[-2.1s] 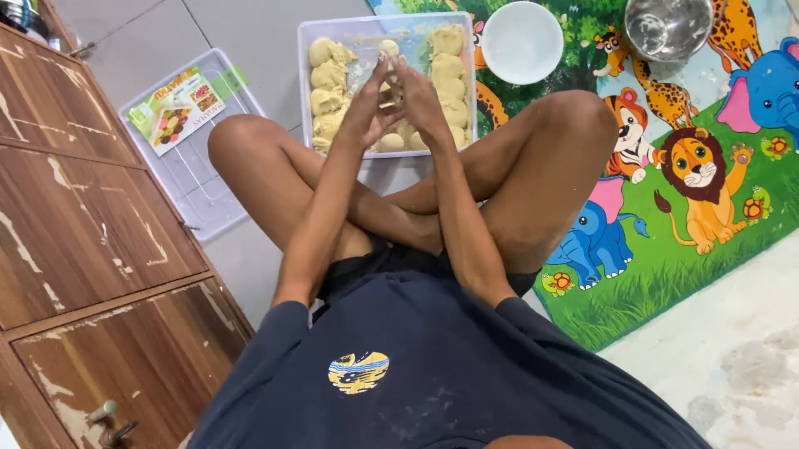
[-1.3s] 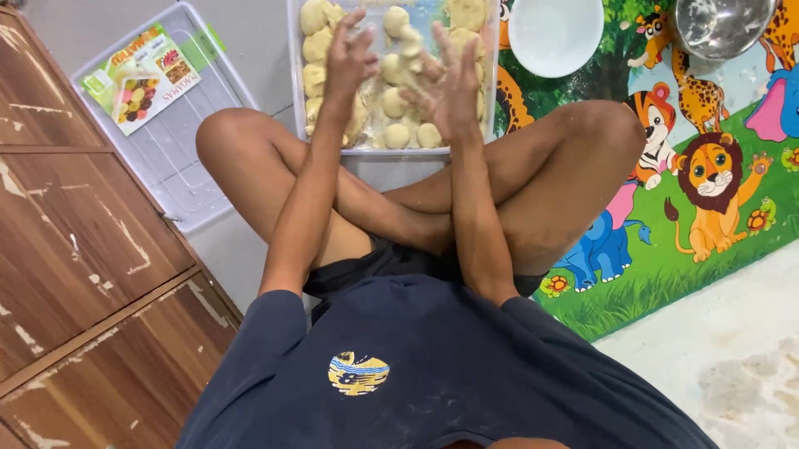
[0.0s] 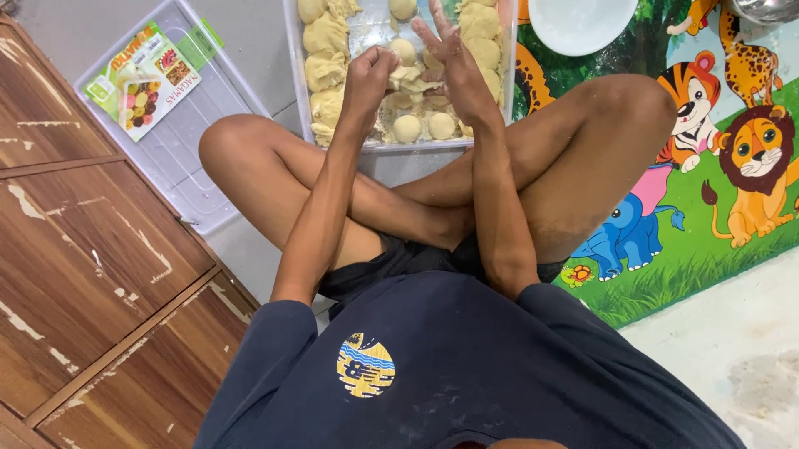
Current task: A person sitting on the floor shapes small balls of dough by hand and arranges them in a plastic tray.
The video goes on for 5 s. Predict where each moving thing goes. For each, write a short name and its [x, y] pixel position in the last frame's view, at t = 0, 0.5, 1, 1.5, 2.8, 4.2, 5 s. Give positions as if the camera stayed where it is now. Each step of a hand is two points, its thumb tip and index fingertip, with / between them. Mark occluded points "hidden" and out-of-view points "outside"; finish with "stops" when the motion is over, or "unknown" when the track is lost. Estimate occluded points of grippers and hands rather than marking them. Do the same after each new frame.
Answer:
pale yellow piece of dough: [406, 79] [421, 68] [410, 65] [418, 76] [381, 50] [425, 58] [395, 50]
left hand: [393, 56]/[398, 68] [429, 82]/[430, 52] [412, 64]/[413, 58] [426, 80]/[418, 39] [409, 61]/[395, 23] [377, 20]/[416, 42] [387, 39]/[389, 38]
right hand: [454, 37]/[433, 5] [506, 18]/outside [509, 18]/outside [510, 29]/[445, 5] [499, 35]/[438, 1] [421, 64]/[422, 47] [396, 93]/[396, 83]

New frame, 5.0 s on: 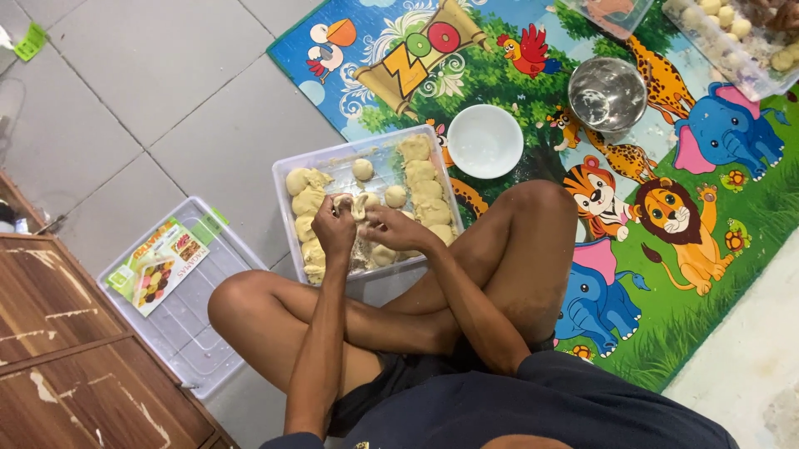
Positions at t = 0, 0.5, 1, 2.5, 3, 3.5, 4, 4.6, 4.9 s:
pale yellow piece of dough: [355, 206] [380, 205] [366, 210] [360, 211] [370, 210] [370, 212] [363, 216] [360, 210] [356, 213]
left hand: [347, 201]/[349, 199] [358, 207]/[375, 204] [352, 209]/[360, 207] [362, 215]/[361, 209] [362, 214]/[372, 198] [374, 235]/[364, 203] [356, 216]/[359, 205] [367, 218]/[360, 214] [349, 219]/[353, 211]
right hand: [362, 234]/[361, 227] [379, 209]/[394, 225] [375, 212]/[377, 236] [379, 200]/[355, 195] [365, 212]/[368, 233] [365, 214]/[372, 231] [357, 216]/[369, 236] [364, 209]/[374, 199] [362, 210]/[353, 210]

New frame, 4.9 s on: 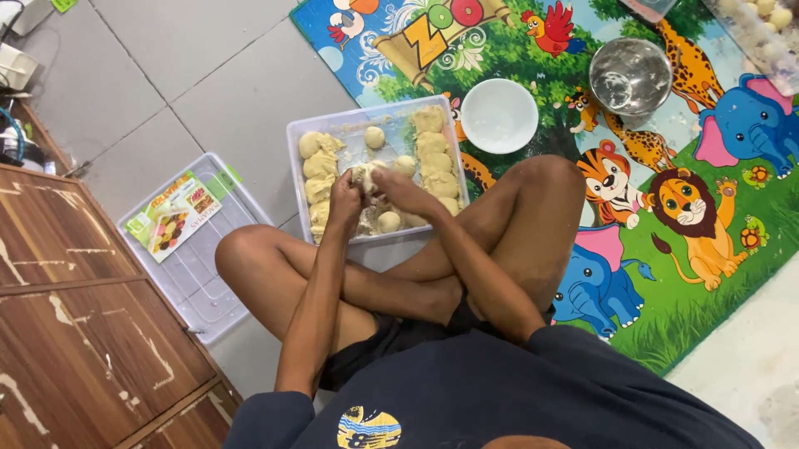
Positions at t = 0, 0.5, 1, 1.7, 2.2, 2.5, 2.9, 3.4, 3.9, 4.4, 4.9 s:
pale yellow piece of dough: [368, 176] [381, 169] [395, 164] [387, 170] [380, 167] [388, 161] [386, 164] [372, 179] [378, 180] [379, 167] [373, 167]
left hand: [361, 182]/[365, 174] [371, 174]/[380, 163] [373, 150]/[378, 163] [375, 159]/[376, 160] [361, 161]/[362, 169] [370, 162]/[373, 172] [367, 162]/[384, 172] [366, 167]/[368, 175] [368, 170]/[375, 184] [375, 177]/[383, 174] [362, 172]/[371, 168]
right hand: [374, 172]/[366, 173] [379, 170]/[381, 165] [401, 172]/[397, 153] [391, 184]/[383, 166] [389, 181]/[387, 155] [384, 177]/[394, 154] [388, 166]/[395, 162] [377, 187]/[372, 153] [368, 190]/[375, 196] [377, 171]/[375, 171] [369, 177]/[372, 151]

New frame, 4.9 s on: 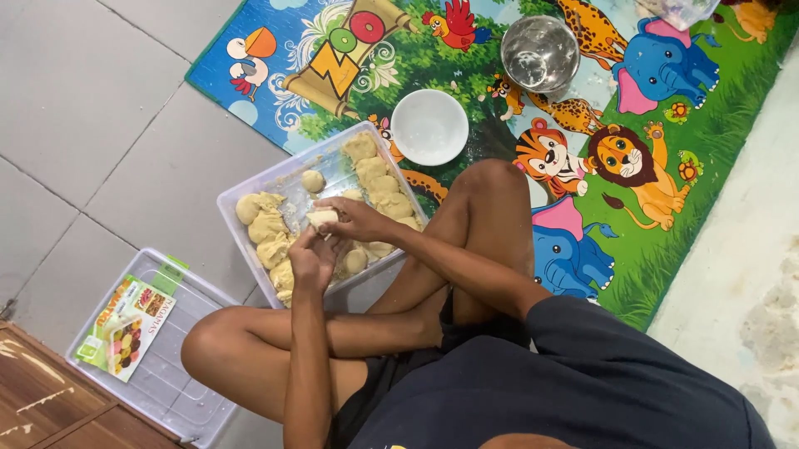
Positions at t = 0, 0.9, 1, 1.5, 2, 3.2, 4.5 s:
pale yellow piece of dough: [322, 218] [326, 226] [325, 226] [331, 225] [329, 228] [318, 244] [318, 226]
right hand: [320, 231]/[315, 203] [321, 238]/[315, 217] [324, 247]/[315, 197] [325, 228]/[327, 216] [327, 261]/[318, 213] [318, 257]/[301, 225] [330, 227]/[318, 207]

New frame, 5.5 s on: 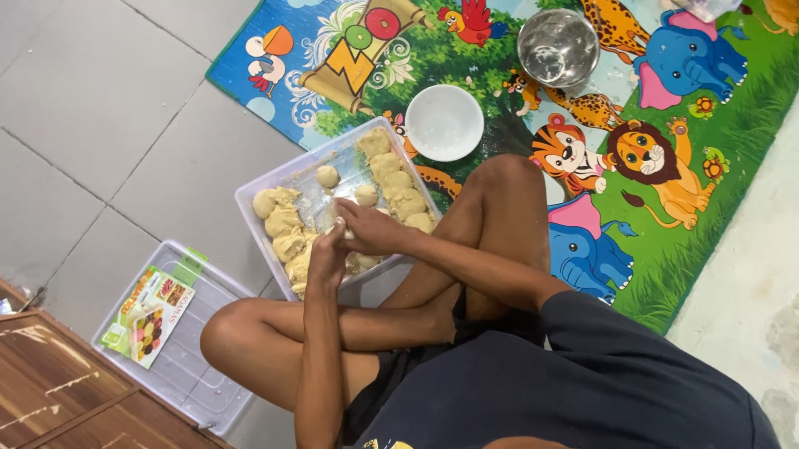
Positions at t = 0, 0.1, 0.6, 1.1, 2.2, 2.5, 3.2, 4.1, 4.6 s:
pale yellow piece of dough: [343, 229] [344, 233] [341, 227] [345, 231] [349, 217] [352, 214] [332, 219] [333, 218] [343, 217]
left hand: [339, 222]/[352, 224] [333, 220]/[341, 220] [328, 217]/[340, 210] [320, 232]/[356, 221] [335, 228]/[343, 220] [345, 224]/[368, 220] [321, 219]/[340, 221] [326, 223]/[332, 224] [340, 226]/[345, 220]
right hand: [345, 245]/[337, 208] [342, 254]/[334, 195] [334, 245]/[333, 219] [333, 244]/[316, 216] [333, 247]/[326, 198] [335, 213]/[340, 217] [337, 224]/[322, 213] [344, 212]/[342, 185] [335, 212]/[349, 221]

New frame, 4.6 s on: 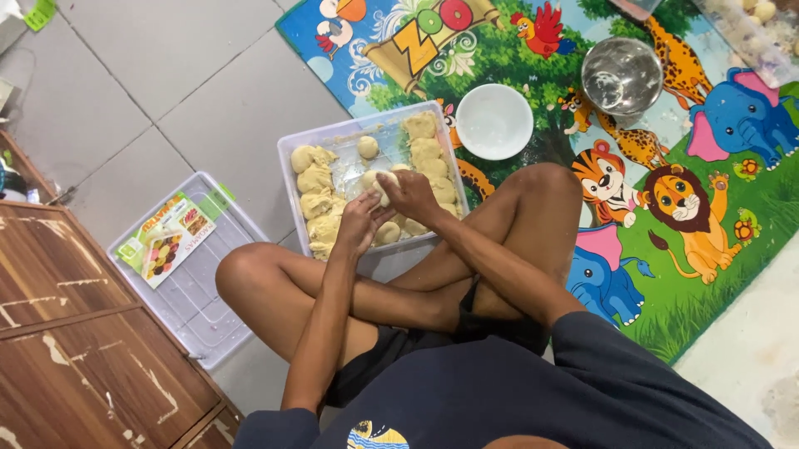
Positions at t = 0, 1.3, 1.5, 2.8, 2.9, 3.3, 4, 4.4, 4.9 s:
pale yellow piece of dough: [383, 186] [376, 187] [370, 184] [389, 184] [394, 185] [401, 190] [391, 193] [394, 185] [406, 174]
left hand: [377, 195]/[382, 190] [366, 186]/[374, 181] [371, 187]/[356, 167] [384, 194]/[386, 184] [387, 192]/[393, 190] [403, 199]/[399, 188] [394, 200]/[397, 196] [397, 187]/[394, 177] [389, 186]/[386, 161]
right hand: [379, 178]/[388, 191] [372, 200]/[367, 170] [369, 216]/[376, 156] [397, 174]/[392, 187] [404, 172]/[395, 186] [405, 169]/[391, 191] [391, 175]/[377, 170] [401, 185]/[397, 156] [400, 164]/[405, 184]

